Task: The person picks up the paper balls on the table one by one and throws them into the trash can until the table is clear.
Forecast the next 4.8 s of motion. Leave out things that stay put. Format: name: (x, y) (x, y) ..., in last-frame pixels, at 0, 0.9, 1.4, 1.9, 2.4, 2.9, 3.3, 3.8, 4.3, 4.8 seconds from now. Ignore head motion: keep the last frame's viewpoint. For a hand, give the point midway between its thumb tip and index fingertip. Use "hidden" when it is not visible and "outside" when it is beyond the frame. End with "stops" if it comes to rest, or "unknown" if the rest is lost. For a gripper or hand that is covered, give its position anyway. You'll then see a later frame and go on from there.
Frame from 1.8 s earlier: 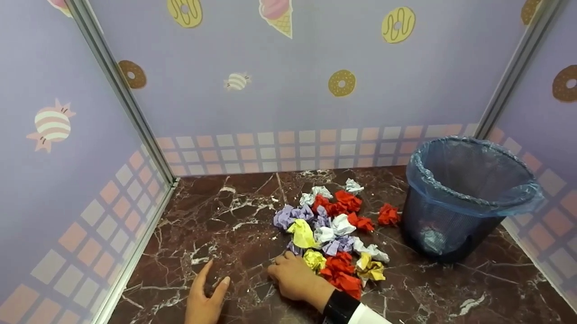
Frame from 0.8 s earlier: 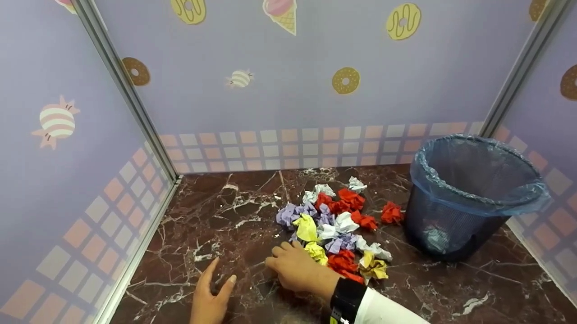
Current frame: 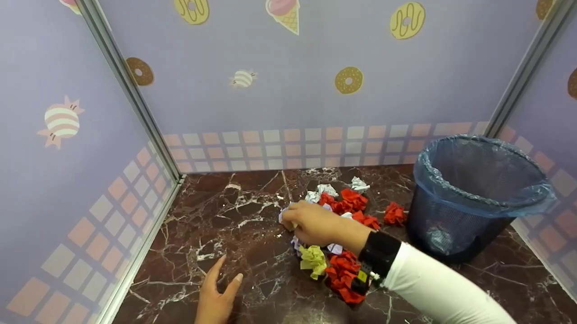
yellow crumpled paper ball: hidden (384, 148) (461, 129) (504, 154) (472, 188) hidden hidden hidden hidden hidden
yellow crumpled paper ball: (313, 260) (313, 260) (313, 260) (313, 260) (313, 260) (313, 260) (313, 260) (313, 260) (313, 260) (294, 269)
left hand: (231, 259) (281, 241) (335, 237) (365, 245) (357, 244) (334, 239) (297, 235) (259, 241) (238, 250) (221, 254)
right hand: (294, 225) (379, 154) (449, 132) (474, 135) (461, 137) (433, 140) (384, 152) (325, 201) (299, 251) (296, 265)

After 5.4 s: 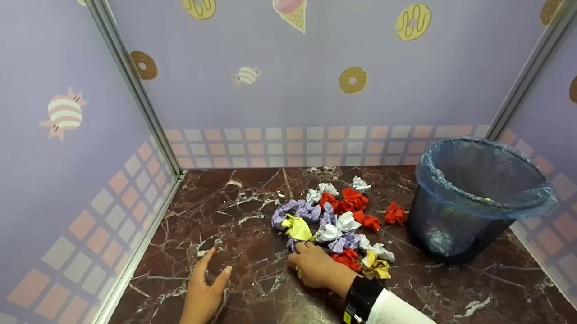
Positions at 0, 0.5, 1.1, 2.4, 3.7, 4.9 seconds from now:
yellow crumpled paper ball: (299, 271) hidden hidden (300, 261) (433, 142) (453, 221)
left hand: (220, 251) (219, 253) (223, 255) (242, 246) (333, 228) (360, 243)
right hand: (295, 265) (293, 264) (295, 265) (299, 255) (427, 143) (470, 148)

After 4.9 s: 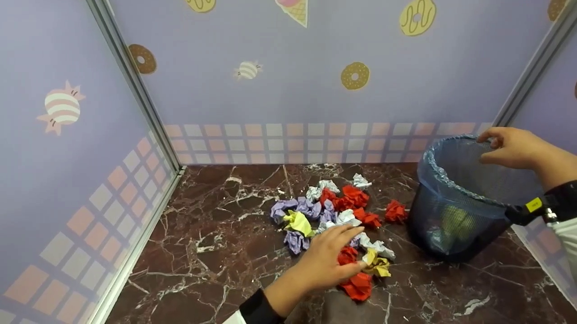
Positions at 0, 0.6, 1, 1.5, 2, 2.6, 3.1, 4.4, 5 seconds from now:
yellow crumpled paper ball: (298, 223) (298, 223) (298, 223) (298, 223) (298, 223) (285, 231) (290, 229) (295, 221) (305, 206)
left hand: (361, 241) (306, 231) (266, 234) (239, 243) (230, 249) (229, 252) (228, 254) (230, 259) (247, 255)
right hand: (473, 146) (427, 138) (373, 144) (308, 175) (286, 212) (281, 232) (288, 231) (290, 224) (299, 207)

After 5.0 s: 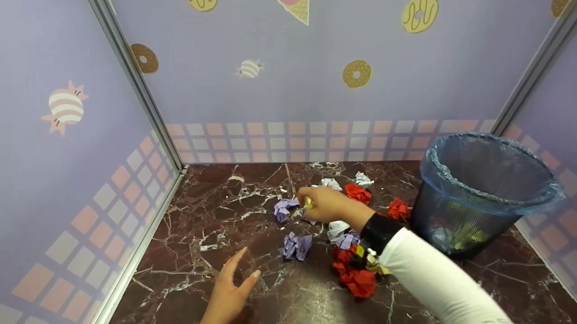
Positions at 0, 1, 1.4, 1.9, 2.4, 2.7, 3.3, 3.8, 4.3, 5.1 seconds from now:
yellow crumpled paper ball: (308, 204) (426, 136) (479, 130) (498, 142) (457, 216) hidden hidden hidden hidden hidden
purple crumpled paper ball: (297, 246) (297, 246) (297, 246) (297, 246) (297, 246) (297, 246) (297, 246) (314, 244) (306, 253) (307, 251)
left hand: (251, 254) (341, 229) (385, 232) (404, 237) (387, 232) (369, 227) (321, 225) (308, 238) (300, 252) (292, 252)
right hand: (302, 205) (412, 139) (458, 130) (474, 139) (464, 137) (456, 138) (404, 156) (342, 213) (310, 253) (309, 254)

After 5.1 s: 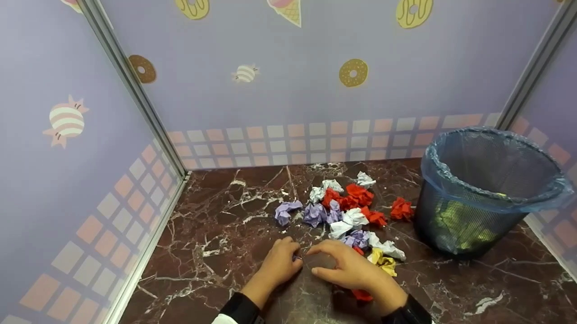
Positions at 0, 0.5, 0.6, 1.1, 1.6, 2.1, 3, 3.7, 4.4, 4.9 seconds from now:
purple crumpled paper ball: (296, 258) (294, 256) (293, 255) (292, 253) (289, 248) (315, 216) (403, 160) (461, 156) (494, 151) (476, 231)
left hand: (294, 256) (292, 255) (291, 255) (289, 253) (289, 248) (314, 217) (398, 160) (459, 157) (494, 151) (485, 149)
right hand: (308, 258) (312, 256) (313, 255) (317, 253) (323, 247) (359, 240) (401, 257) (401, 263) (396, 263) (394, 263)

